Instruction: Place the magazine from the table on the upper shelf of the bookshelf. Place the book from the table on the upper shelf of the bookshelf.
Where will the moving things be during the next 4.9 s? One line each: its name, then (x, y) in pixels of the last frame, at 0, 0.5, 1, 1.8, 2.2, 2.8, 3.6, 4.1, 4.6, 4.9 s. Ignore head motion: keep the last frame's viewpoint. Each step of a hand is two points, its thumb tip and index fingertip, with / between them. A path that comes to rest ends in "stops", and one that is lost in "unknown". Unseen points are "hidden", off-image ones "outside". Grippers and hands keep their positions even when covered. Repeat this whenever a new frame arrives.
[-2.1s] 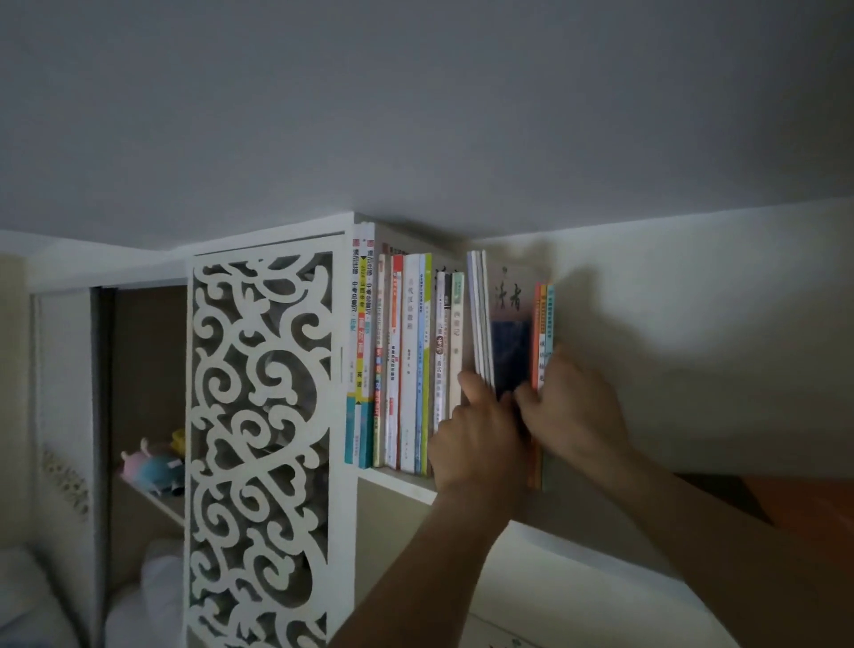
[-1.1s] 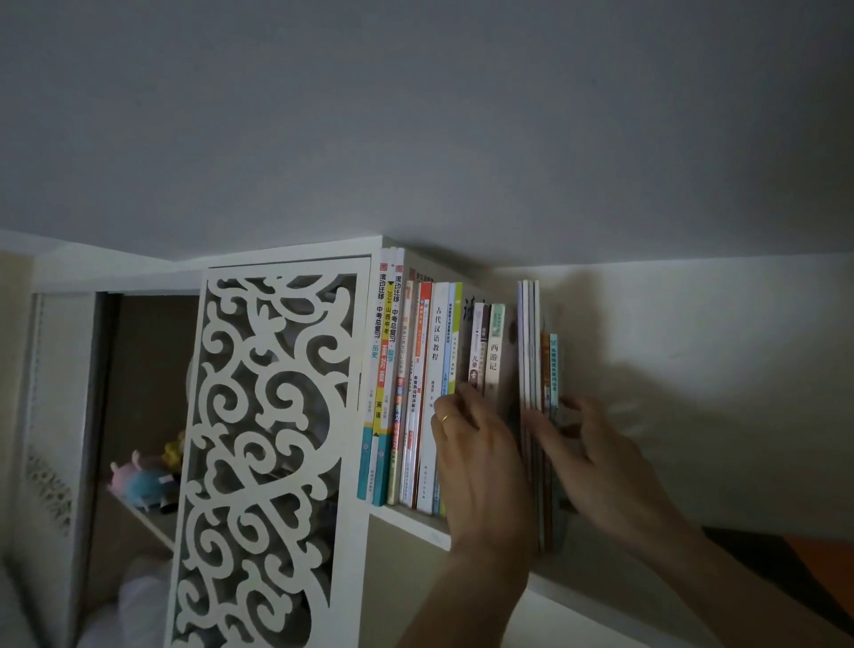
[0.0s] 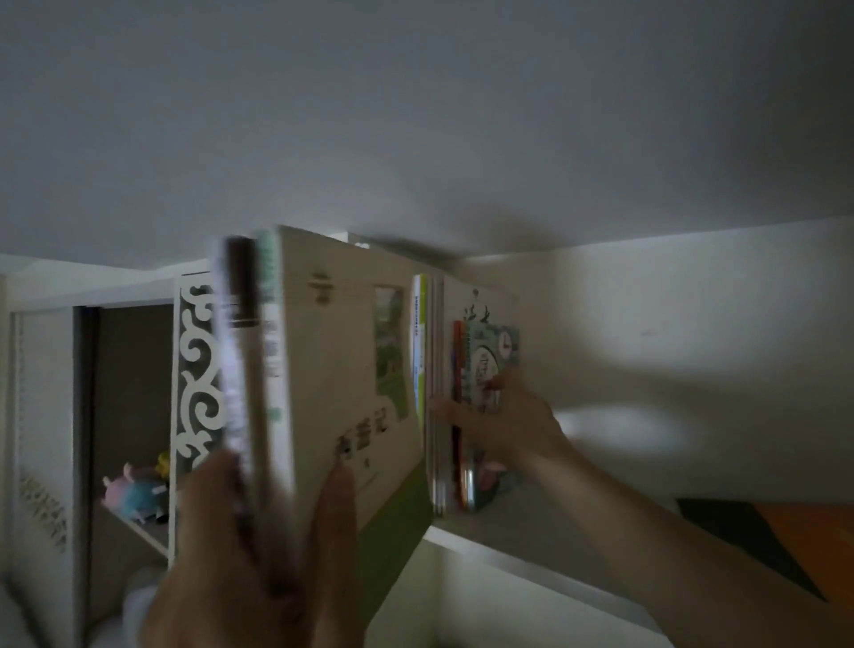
small teal and orange books: hidden hidden hidden (539, 404) (517, 411) (514, 410) (508, 401) stops
cream-green novel and dark-spined books bunch: hidden hidden hidden (476, 381) (468, 383) (469, 409) stops
orange, pink and navy books bunch: (787, 541) (787, 541) (787, 541) (787, 541) (787, 541) (787, 541) outside outside outside (714, 375)

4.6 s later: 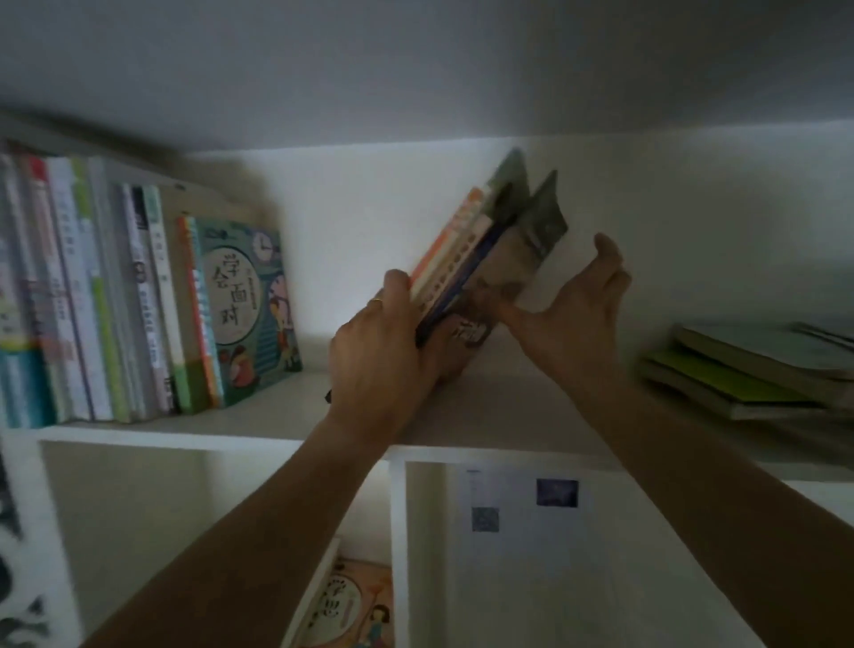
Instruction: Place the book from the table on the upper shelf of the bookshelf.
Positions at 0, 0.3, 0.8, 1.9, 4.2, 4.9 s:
small teal and orange books: (237, 310) (237, 310) (237, 310) (237, 310) hidden (308, 306)
orange, pink and navy books bunch: (474, 267) (328, 250) (317, 278) (241, 274) hidden (185, 300)
left hand: (458, 315)/(410, 296) (354, 285)/(306, 282) (370, 310)/(303, 264) (296, 315)/(254, 278) unknown
right hand: (474, 291)/(590, 242) (352, 244)/(339, 269) (373, 261)/(334, 274) (236, 319)/(292, 272) unknown

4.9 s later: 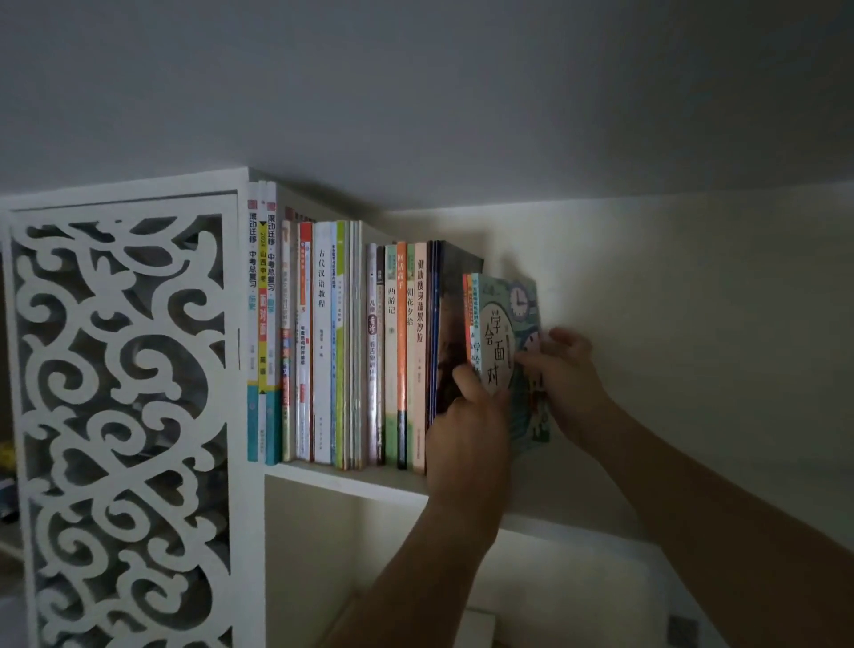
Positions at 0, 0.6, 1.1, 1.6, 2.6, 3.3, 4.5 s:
small teal and orange books: (504, 361) (472, 348) (486, 351) (465, 356) stops
left hand: (505, 426)/(488, 392) (488, 394)/(448, 332) (486, 418)/(469, 336) (476, 513)/(480, 488) outside outside (829, 355)/(734, 320)
right hand: (520, 360)/(542, 339) (495, 400)/(500, 397) (499, 460)/(505, 416) (485, 418)/(470, 377) outside unknown

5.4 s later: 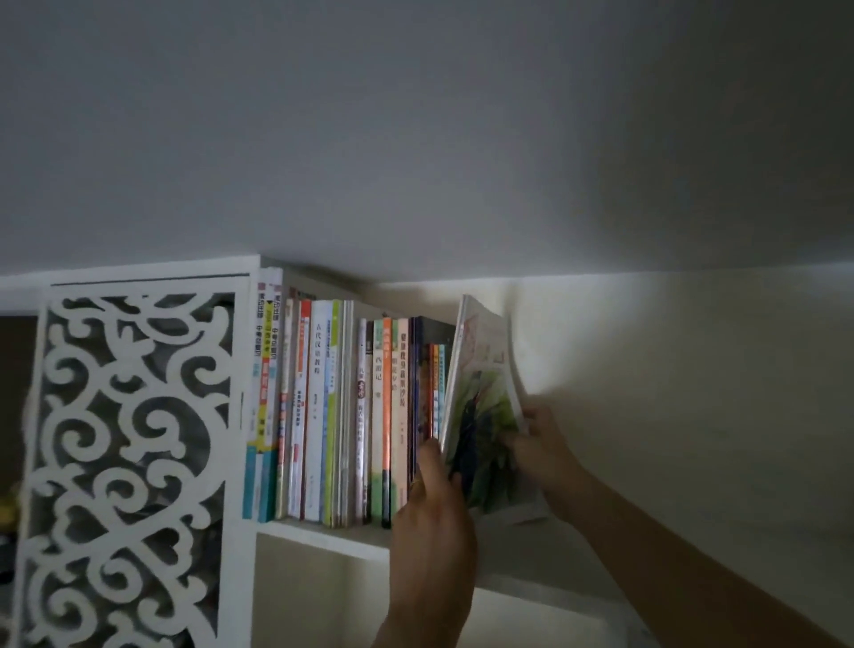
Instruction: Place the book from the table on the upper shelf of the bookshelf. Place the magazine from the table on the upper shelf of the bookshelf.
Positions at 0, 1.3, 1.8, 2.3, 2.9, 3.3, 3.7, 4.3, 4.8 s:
small teal and orange books: (435, 401) (435, 401) (454, 449) (469, 457) (495, 452) (462, 450) (461, 442) (465, 421) (465, 421)
cream-green novel and dark-spined books bunch: (370, 421) hidden (373, 424) (393, 428) (422, 425) (383, 396) (385, 424) stops
orange, pink and navy books bunch: (404, 417) (404, 417) (407, 431) (434, 437) (465, 432) (420, 430) stops
magazine with blue bird cover: (483, 414) (317, 413) (323, 410) (330, 407) (397, 379) (362, 384) (359, 412) stops
left hand: (455, 470)/(436, 437) (310, 440)/(288, 429) unknown
right hand: (495, 426)/(505, 412) (397, 332)/(399, 312) (353, 351)/(362, 318) (391, 350)/(396, 325) (423, 340)/(428, 322) (366, 322)/(374, 312) (457, 354)/(464, 365) (501, 629)/(514, 582) outside

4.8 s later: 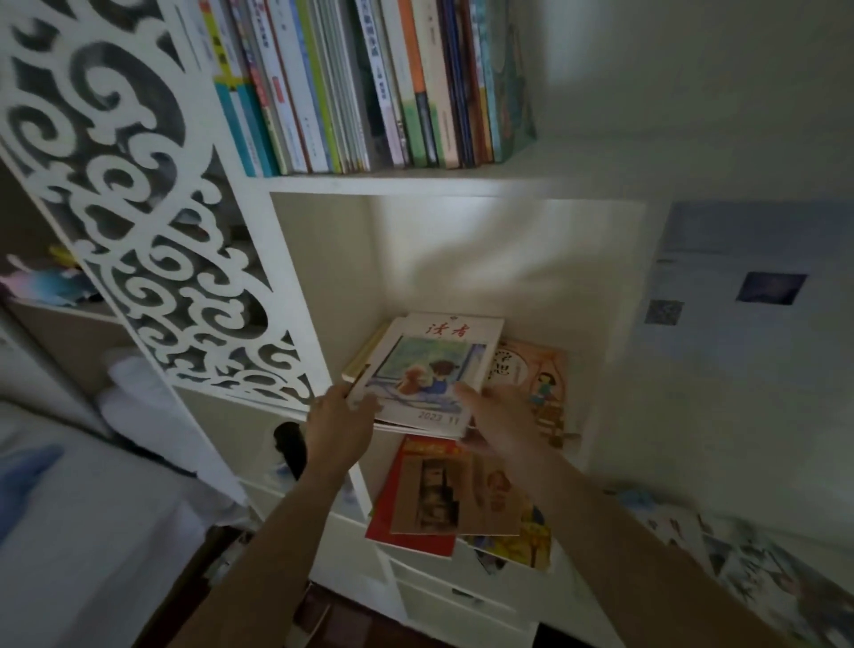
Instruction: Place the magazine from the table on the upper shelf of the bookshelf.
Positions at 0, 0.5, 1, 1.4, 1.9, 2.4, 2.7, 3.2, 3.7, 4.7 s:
small teal and orange books: (496, 80) (496, 80) (496, 80) (496, 80) (496, 80) (496, 80) (496, 80) (496, 80) outside outside
cream-green novel and dark-spined books bunch: (392, 83) (392, 83) (392, 83) (392, 83) (392, 83) (392, 83) (392, 83) (392, 83) (393, 19) outside
orange, pink and navy books bunch: (440, 83) (440, 83) (440, 83) (440, 83) (440, 83) (440, 83) (440, 83) (440, 83) (440, 0) outside
white magazines with girl and dog cover: (427, 374) (444, 400) (611, 57) outside outside outside outside (458, 10) (199, 73) outside
left hand: (372, 395)/(354, 394) (398, 422)/(391, 391) (468, 173)/(423, 140) outside (628, 12)/outside (612, 46)/(557, 86) (612, 10)/(552, 46) unknown
right hand: (452, 386)/(456, 394) (479, 403)/(477, 403) (701, 165)/outside outside (682, 47)/(711, 37) (660, 50)/(661, 67) (662, 86)/(664, 84) outside (367, 96)/outside (578, 19)/outside

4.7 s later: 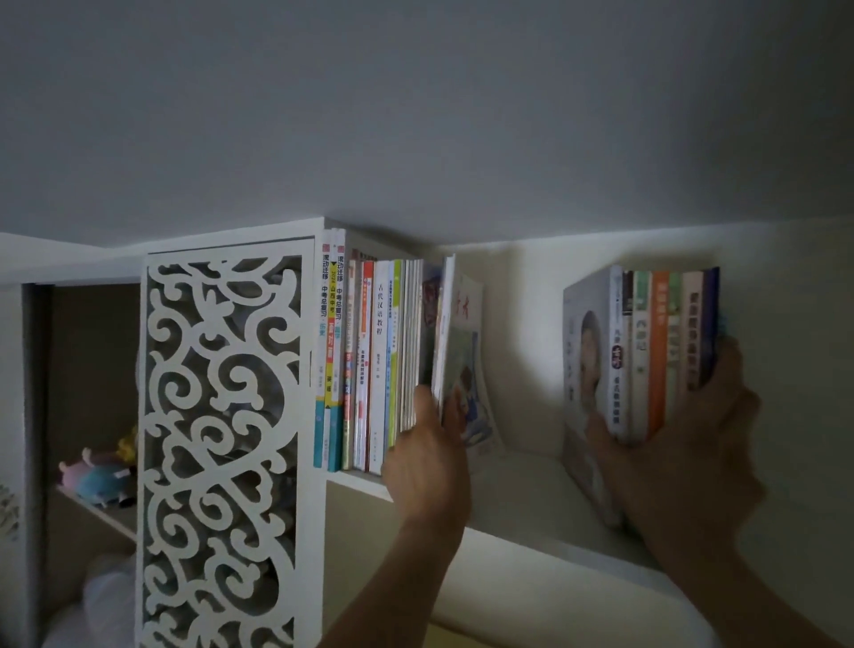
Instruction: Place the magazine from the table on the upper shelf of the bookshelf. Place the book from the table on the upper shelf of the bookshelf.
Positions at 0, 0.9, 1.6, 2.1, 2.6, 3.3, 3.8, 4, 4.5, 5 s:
small teal and orange books: (722, 354) (528, 355) (530, 375) stops
cream-green novel and dark-spined books bunch: (611, 381) (458, 375) (463, 383) stops
orange, pink and navy books bunch: (683, 361) (493, 369) (500, 383) stops
white magazines with girl and dog cover: (456, 367) (426, 368) (432, 372) stops
pale yellow textbooks: (454, 639) (454, 639) (454, 639) (454, 639) outside outside (685, 354) (672, 401) (588, 384) (576, 376)
left hand: (459, 398)/(436, 396) (431, 458)/(431, 446) outside outside outside outside (640, 393)/(595, 355) (629, 418)/(598, 387) (608, 445)/(555, 419) (591, 430)/(551, 410)
right hand: (591, 415)/(721, 343) (444, 437)/(529, 343) outside outside outside outside (723, 380)/(708, 326) (688, 404)/(677, 375) (604, 380)/(571, 371) (593, 373)/(559, 371)

